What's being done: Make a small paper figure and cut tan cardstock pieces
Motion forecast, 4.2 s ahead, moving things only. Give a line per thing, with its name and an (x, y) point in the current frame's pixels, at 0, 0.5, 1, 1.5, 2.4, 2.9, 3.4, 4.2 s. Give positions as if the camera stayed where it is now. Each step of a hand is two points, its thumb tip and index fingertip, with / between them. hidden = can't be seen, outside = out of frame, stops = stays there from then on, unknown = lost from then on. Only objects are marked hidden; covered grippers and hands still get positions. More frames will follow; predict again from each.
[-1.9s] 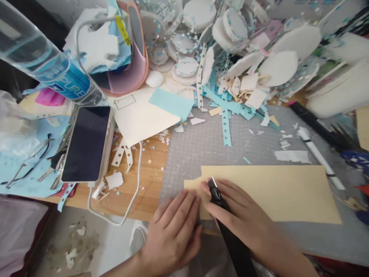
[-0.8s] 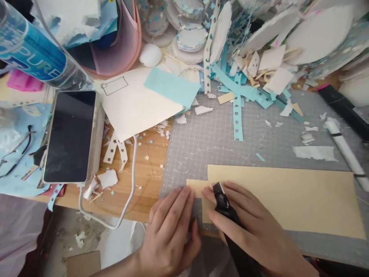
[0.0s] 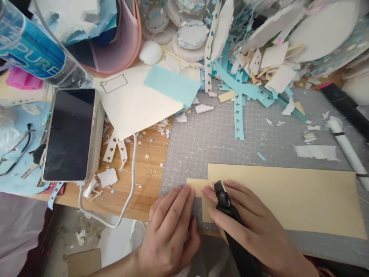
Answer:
black utility knife: (238, 235) (239, 235) (239, 234) (238, 234) (237, 233) (312, 254) outside (247, 257)
left hand: (187, 215)/(193, 196) (186, 216)/(193, 197) (186, 215)/(194, 195) (186, 214)/(193, 195) (188, 219)/(197, 199) (203, 222)/(201, 193) (206, 223)/(206, 192) (205, 225)/(206, 191)
right hand: (221, 209)/(207, 209) (222, 209)/(207, 211) (222, 211)/(207, 211) (222, 210)/(206, 209) (221, 210)/(205, 207) (257, 228)/(247, 197) (268, 228)/(263, 211) (215, 207)/(217, 198)

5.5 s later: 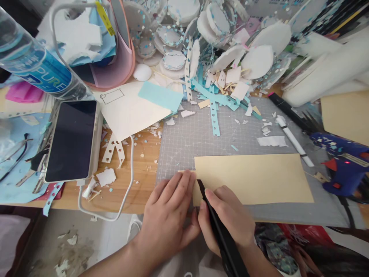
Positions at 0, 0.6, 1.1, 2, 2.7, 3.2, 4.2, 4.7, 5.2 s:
black utility knife: (222, 233) (223, 239) (296, 223) (267, 198) (255, 193) (257, 194) (258, 193) (266, 191) (281, 209)
small tan cardstock rectangle: (191, 174) (191, 174) hidden hidden hidden hidden hidden hidden (172, 152)
left hand: (195, 206)/(195, 178) (192, 205)/(195, 177) (194, 197)/(195, 177) (193, 191)/(196, 175) (193, 190)/(196, 173) (192, 190)/(196, 173) (191, 190)/(195, 174) (192, 190)/(195, 175) (181, 180)/(182, 158)
right hand: (204, 201)/(197, 193) (203, 206)/(197, 201) (241, 186)/(247, 181) (221, 190)/(223, 188) (215, 188)/(222, 190) (214, 189)/(221, 189) (221, 184)/(228, 190) (225, 182)/(233, 188) unknown

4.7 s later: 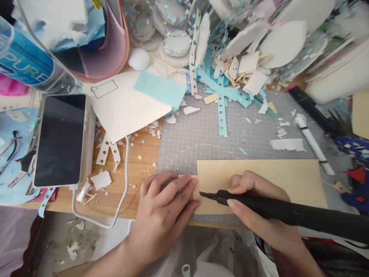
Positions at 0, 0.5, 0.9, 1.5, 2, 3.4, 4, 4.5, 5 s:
black utility knife: (281, 211) (297, 233) (312, 253) (295, 241) (258, 231) (323, 241) (320, 256) outside (305, 241)
long tan cardstock sheet: (262, 170) (262, 170) (262, 170) (262, 170) (262, 170) (262, 170) (262, 170) (247, 184) (143, 25)
small tan cardstock rectangle: hidden (173, 154) (169, 156) (169, 156) (169, 156) (191, 181) (225, 207) (266, 217) (237, 189)
small tan cardstock rectangle: hidden (187, 185) (187, 185) (190, 191) (172, 207) (243, 193) (238, 214) (277, 226) (244, 193)
left hand: (193, 198)/(197, 182) (182, 187)/(183, 164) (186, 192)/(186, 183) (185, 191)/(183, 193) (170, 210)/(164, 210) (197, 183)/(193, 180) (229, 207)/(231, 204) (203, 184)/(210, 170) (87, 74)/(72, 59)

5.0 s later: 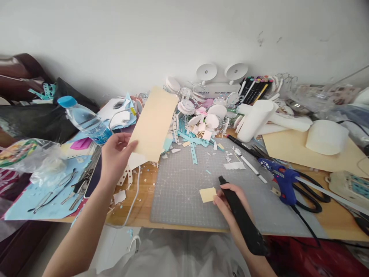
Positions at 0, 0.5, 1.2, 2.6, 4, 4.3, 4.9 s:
black utility knife: (242, 218) (227, 220) (221, 207) (215, 206) (228, 219) stops
small tan cardstock rectangle: (208, 195) (193, 195) (194, 188) (192, 188) (195, 213) (196, 212) (194, 205)
small tan cardstock rectangle: (208, 194) (193, 194) (194, 188) (192, 189) (196, 214) (197, 213) (195, 206)
left hand: (137, 140)/(132, 136) (189, 197)/(191, 194) (182, 183)/(183, 185) (187, 188)/(189, 191) (190, 212)/(193, 221) (189, 211)/(193, 220) (192, 205)/(195, 211)
right hand: (216, 195)/(221, 188) (203, 197)/(207, 190) (201, 187)/(201, 183) (198, 189)/(196, 184) (204, 210)/(209, 199) (205, 209)/(209, 198) (201, 208)/(206, 198)

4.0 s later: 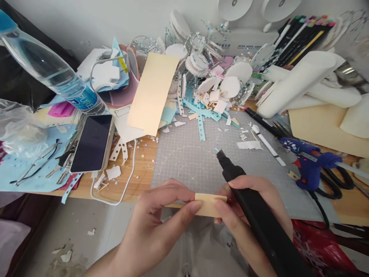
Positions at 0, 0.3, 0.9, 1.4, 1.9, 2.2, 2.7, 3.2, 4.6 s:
black utility knife: (261, 219) (260, 216) (256, 215) (262, 214) (261, 215) (260, 212) (250, 212) (259, 215) (259, 202)
small tan cardstock rectangle: (209, 205) (209, 204) (206, 194) (207, 200) (206, 198) (206, 190) (209, 175) (206, 192) (211, 200)
small tan cardstock rectangle: (209, 205) (209, 204) (206, 194) (207, 200) (206, 198) (206, 190) (209, 175) (206, 192) (211, 200)
left hand: (199, 200)/(204, 212) (198, 200)/(203, 210) (201, 192)/(206, 199) (202, 195)/(208, 202) (202, 195)/(209, 203) (199, 191)/(209, 195) (198, 182)/(196, 181) (200, 188)/(200, 208) (206, 193)/(209, 213)
right hand: (219, 200)/(230, 189) (220, 198)/(230, 187) (214, 196)/(224, 186) (216, 197)/(224, 188) (217, 197)/(225, 187) (219, 191)/(228, 183) (221, 185)/(229, 184) (219, 197)/(233, 189) (218, 188)/(230, 177)

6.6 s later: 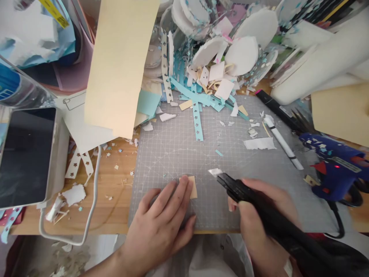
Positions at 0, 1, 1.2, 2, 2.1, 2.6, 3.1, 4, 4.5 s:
black utility knife: hidden (247, 202) (245, 202) (242, 201) (242, 201) (242, 201) (243, 201) (232, 214) (237, 212)
left hand: (190, 210)/(192, 185) (188, 218)/(194, 196) (188, 218)/(194, 196) (189, 217)/(193, 194) stops

